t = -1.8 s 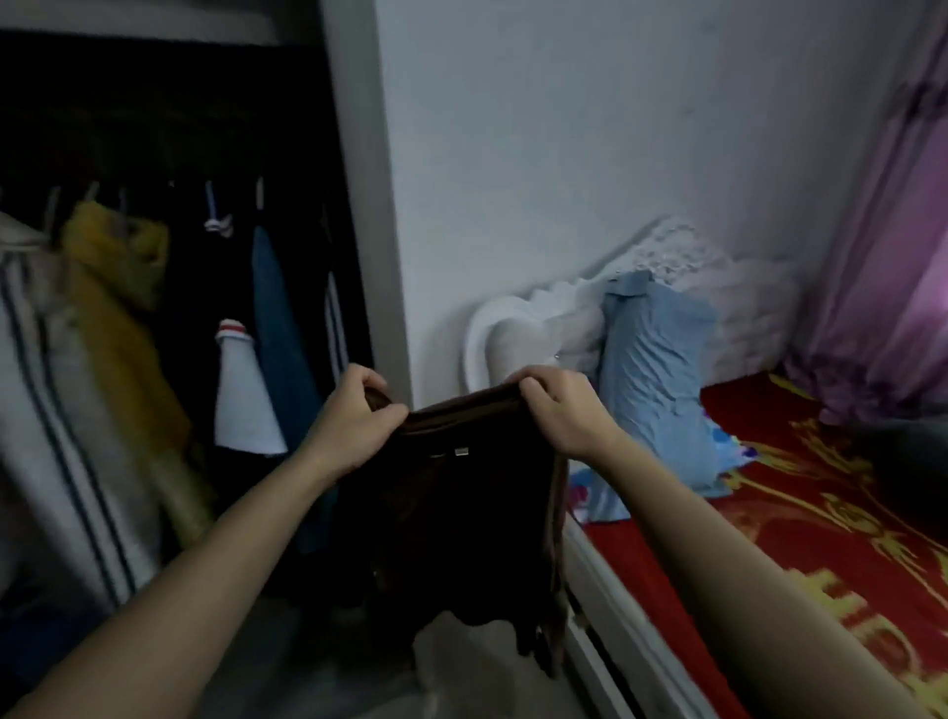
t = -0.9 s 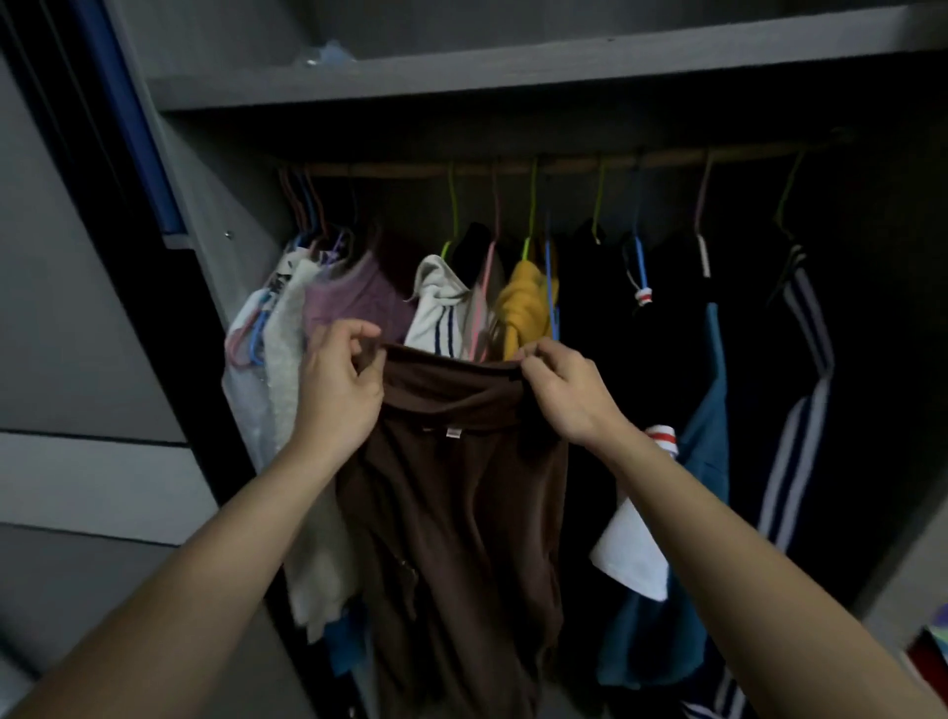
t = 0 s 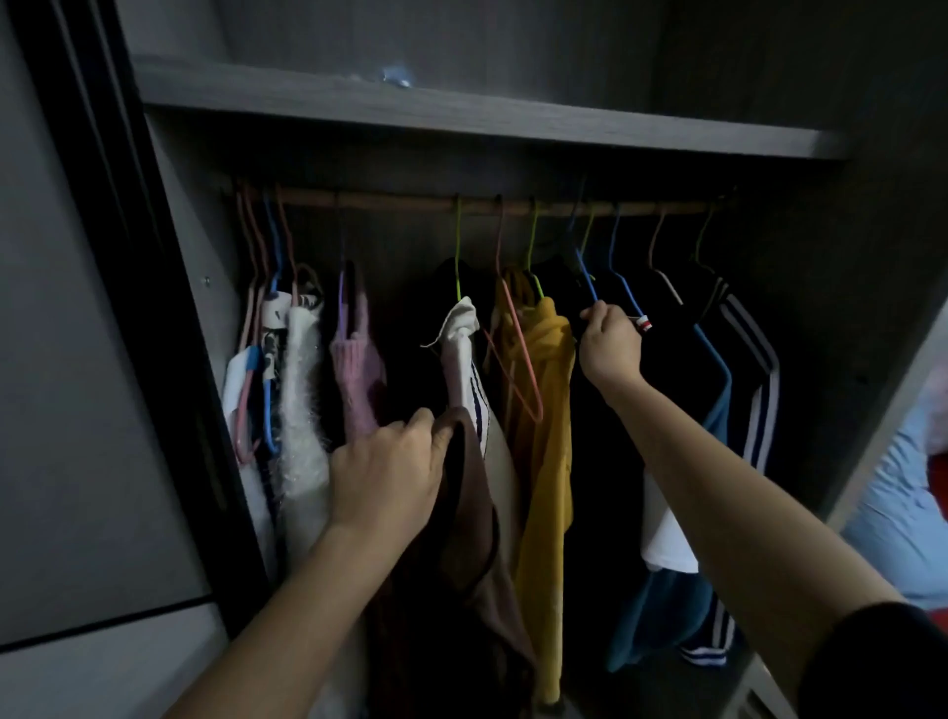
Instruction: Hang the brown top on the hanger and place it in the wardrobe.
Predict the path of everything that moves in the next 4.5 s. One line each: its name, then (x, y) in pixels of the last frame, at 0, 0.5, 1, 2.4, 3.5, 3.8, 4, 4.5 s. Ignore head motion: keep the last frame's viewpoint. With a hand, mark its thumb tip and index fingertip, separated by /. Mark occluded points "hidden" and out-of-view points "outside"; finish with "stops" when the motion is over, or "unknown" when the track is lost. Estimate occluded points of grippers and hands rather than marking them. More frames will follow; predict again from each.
brown top: (467, 571) (530, 639) (770, 690) (719, 715) outside (716, 642) (744, 620) (775, 575)
blue wire hanger: (587, 279) (675, 351) (823, 480) (804, 688) outside (877, 690) (892, 664) outside
left hand: (447, 426)/(424, 438) (536, 440)/(544, 473) (728, 452)/(731, 458) (701, 558)/(705, 573) (768, 561)/(802, 544) (627, 515)/(622, 509) (672, 595)/(625, 530) (653, 421)/(668, 413)
right hand: (604, 300)/(585, 315) (753, 448)/(745, 495) outside (804, 642)/(803, 674) (785, 631)/(766, 664) (875, 580)/(835, 592) (901, 557)/(857, 570) outside

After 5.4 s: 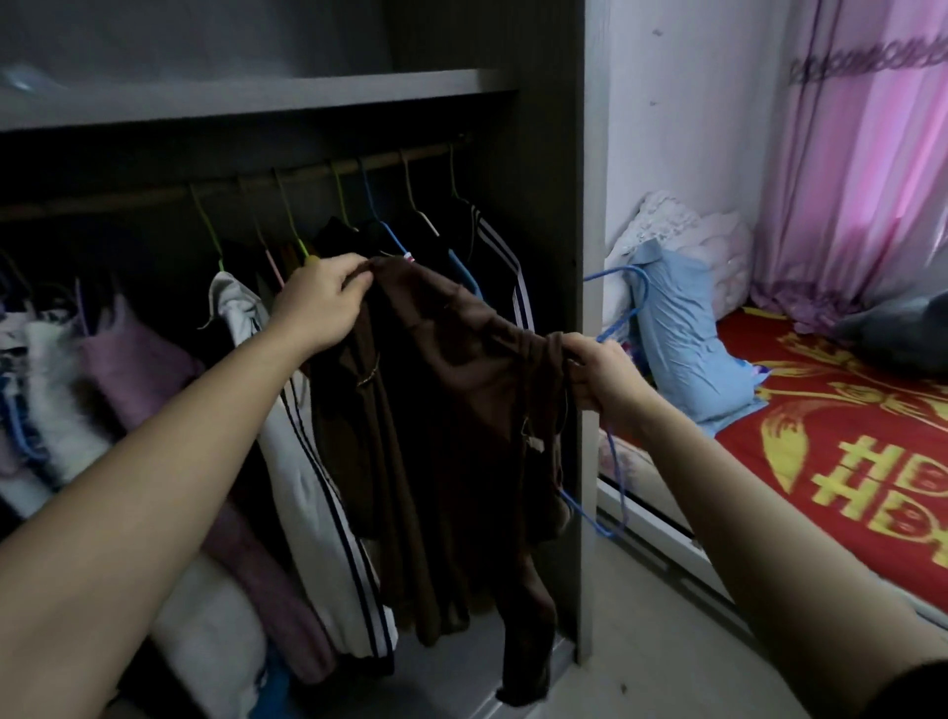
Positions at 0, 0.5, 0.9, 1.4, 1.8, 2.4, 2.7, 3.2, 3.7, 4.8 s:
brown top: (459, 445) (484, 486) (469, 501) (460, 484) (450, 471) (488, 470) (524, 468) (527, 469) (521, 463) (336, 515)
blue wire hanger: (604, 408) (530, 347) (509, 339) (534, 337) (483, 328) (496, 314) (520, 310) (534, 305) (492, 298) (270, 354)
left hand: (368, 271)/(376, 279) (446, 339)/(474, 350) (467, 323)/(456, 353) (476, 320)/(461, 327) (431, 316)/(417, 341) (458, 342)/(455, 348) (479, 339)/(479, 335) (439, 335)/(445, 334) (431, 353)/(439, 348) (173, 348)/(181, 349)
right hand: (553, 341)/(570, 359) (505, 326)/(513, 358) (564, 358)/(582, 344) (492, 424)/(501, 415) (549, 451)/(545, 429) (599, 365)/(595, 353) (556, 345)/(553, 331) (565, 321)/(564, 330) (517, 300)/(518, 317) (302, 366)/(320, 387)

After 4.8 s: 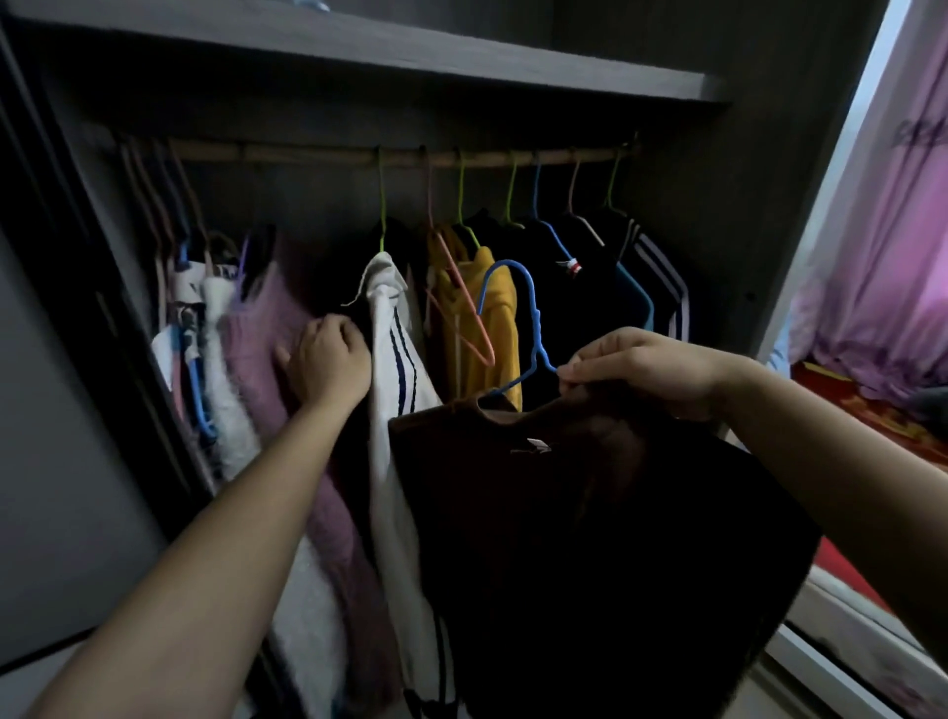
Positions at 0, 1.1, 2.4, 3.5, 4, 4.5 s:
brown top: (585, 556) (553, 475) (435, 386) hidden hidden hidden
blue wire hanger: (533, 356) (505, 291) (392, 210) hidden hidden hidden
left hand: (348, 327)/(348, 328) (367, 274)/(363, 267) (368, 250)/(342, 238) outside outside outside
right hand: (564, 374)/(563, 400) (500, 326)/(491, 337) (483, 253)/(486, 233) outside outside outside

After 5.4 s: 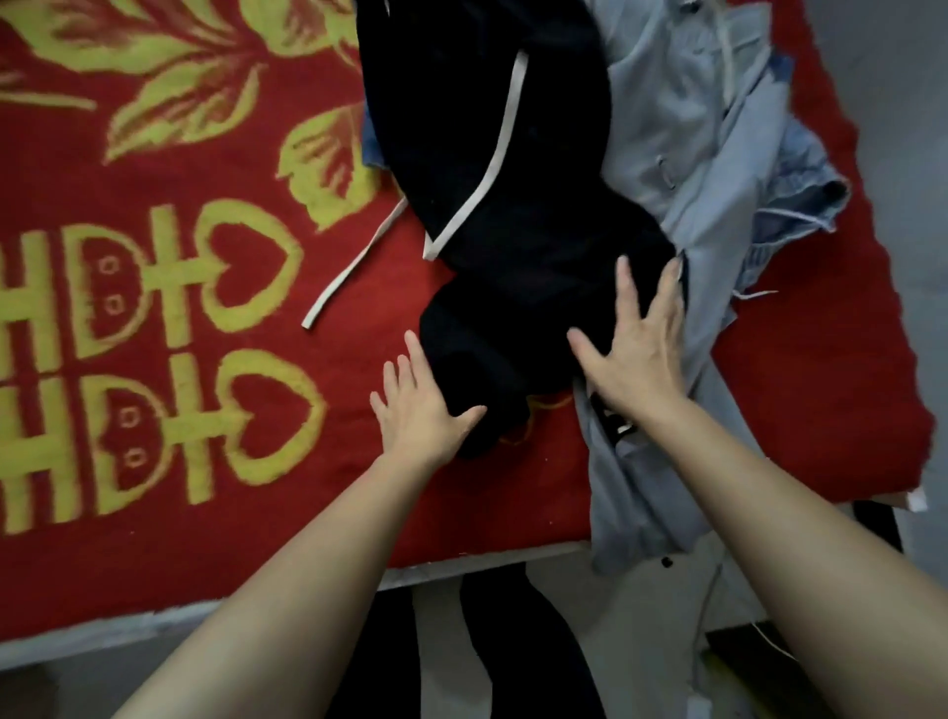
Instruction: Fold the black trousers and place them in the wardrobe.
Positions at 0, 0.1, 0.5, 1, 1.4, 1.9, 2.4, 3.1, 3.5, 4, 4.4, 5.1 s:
black trousers with white drawstrings: (504, 208) (504, 208) (434, 254) (396, 315) (335, 364) (330, 405) (302, 421) (266, 442) (276, 450) (80, 367) hidden hidden
left hand: (476, 405)/(405, 335) (449, 413)/(425, 339) (246, 401)/(263, 383) (365, 362)/(324, 317) (257, 433)/(254, 446) (298, 315)/(277, 295) (223, 414)/(233, 391) (122, 294)/(149, 330) (197, 414)/(199, 392) outside unknown
right hand: (574, 329)/(628, 254) (568, 304)/(642, 242) (409, 437)/(408, 408) (448, 368)/(461, 361) (377, 281)/(384, 214) (379, 419)/(371, 392) (323, 367)/(327, 337) (287, 423)/(244, 401) (286, 408)/(318, 402) (18, 270)/(109, 322) unknown

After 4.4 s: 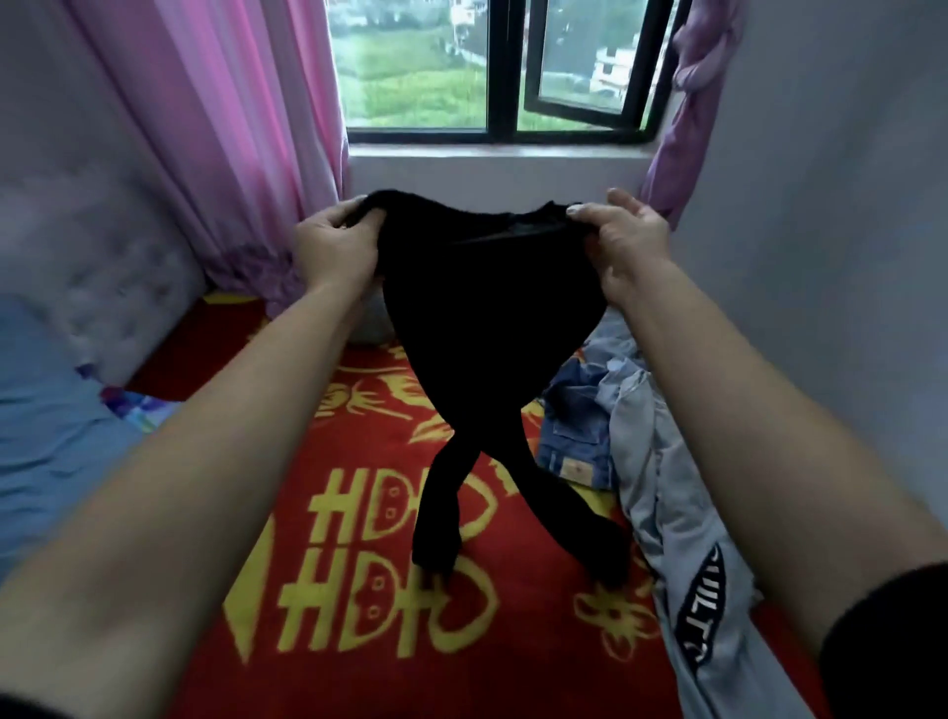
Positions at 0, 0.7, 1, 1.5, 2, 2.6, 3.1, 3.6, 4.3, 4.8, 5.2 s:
black trousers with white drawstrings: (492, 341) (434, 331) (451, 314) (452, 330) (495, 420) (505, 537) (453, 242) (430, 271) (452, 557) (456, 599) (458, 619)
left hand: (385, 211)/(382, 204) (289, 148)/(284, 138) (260, 151)/(268, 166) (341, 180)/(302, 143) (394, 338)/(372, 330) (426, 527)/(410, 522) (336, 141)/(345, 132) (301, 257)/(306, 235) outside/(379, 718) outside/(415, 693) outside/(431, 716)
right hand: (559, 222)/(590, 202) (616, 219)/(631, 232) (647, 117)/(644, 85) (584, 170)/(611, 138) (606, 323)/(606, 294) (594, 509)/(598, 500) (562, 129)/(560, 94) (538, 232)/(532, 203) (546, 697)/(536, 675) (507, 715)/(513, 674) outside/(501, 717)

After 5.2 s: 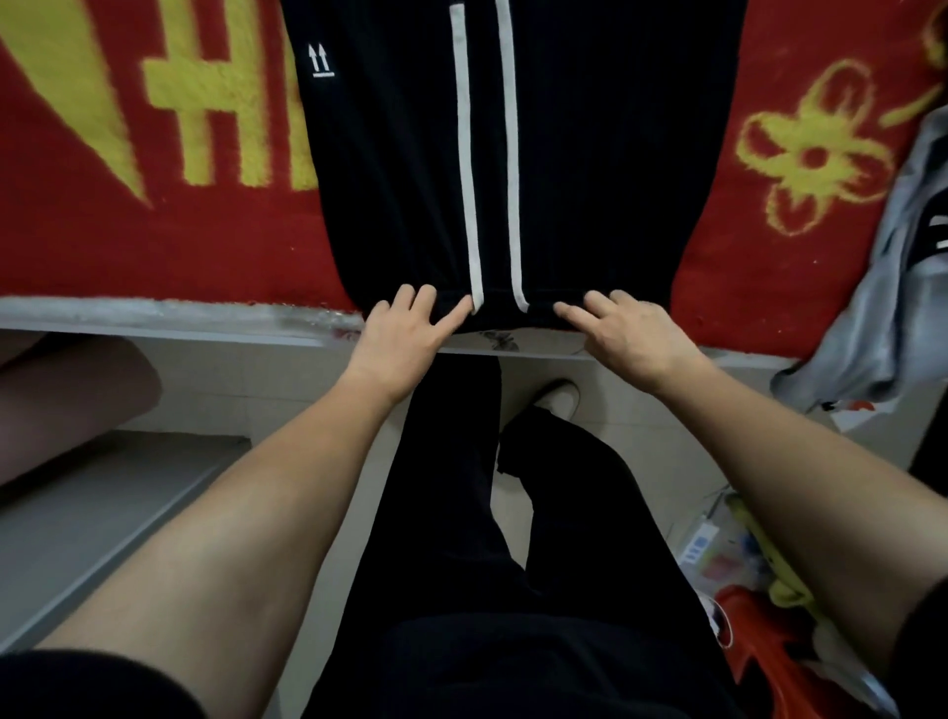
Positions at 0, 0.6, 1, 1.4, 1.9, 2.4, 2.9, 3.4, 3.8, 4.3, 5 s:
black trousers with white drawstrings: (507, 156) (521, 123) (526, 111) (526, 111) (521, 111) (507, 111) (507, 111) (484, 117) (461, 63) (413, 125) (417, 151)
left hand: (407, 335)/(458, 292) (489, 319)/(483, 299) (541, 293)/(548, 239) (522, 221)/(507, 176) (320, 77)/(306, 99) (315, 58)/(274, 8) (469, 188)/(420, 167) (678, 266)/(667, 235) (566, 243)/(566, 236) (354, 297)/(340, 287) (360, 283)/(353, 299)
right hand: (594, 335)/(562, 297) (600, 277)/(589, 274) (677, 230)/(700, 163) (720, 201)/(748, 172) (605, 154)/(603, 69) (604, 77)/(611, 30) (688, 68)/(726, 1) (741, 5)/(754, 6) outside (287, 85)/(294, 30) (484, 226)/(505, 236)

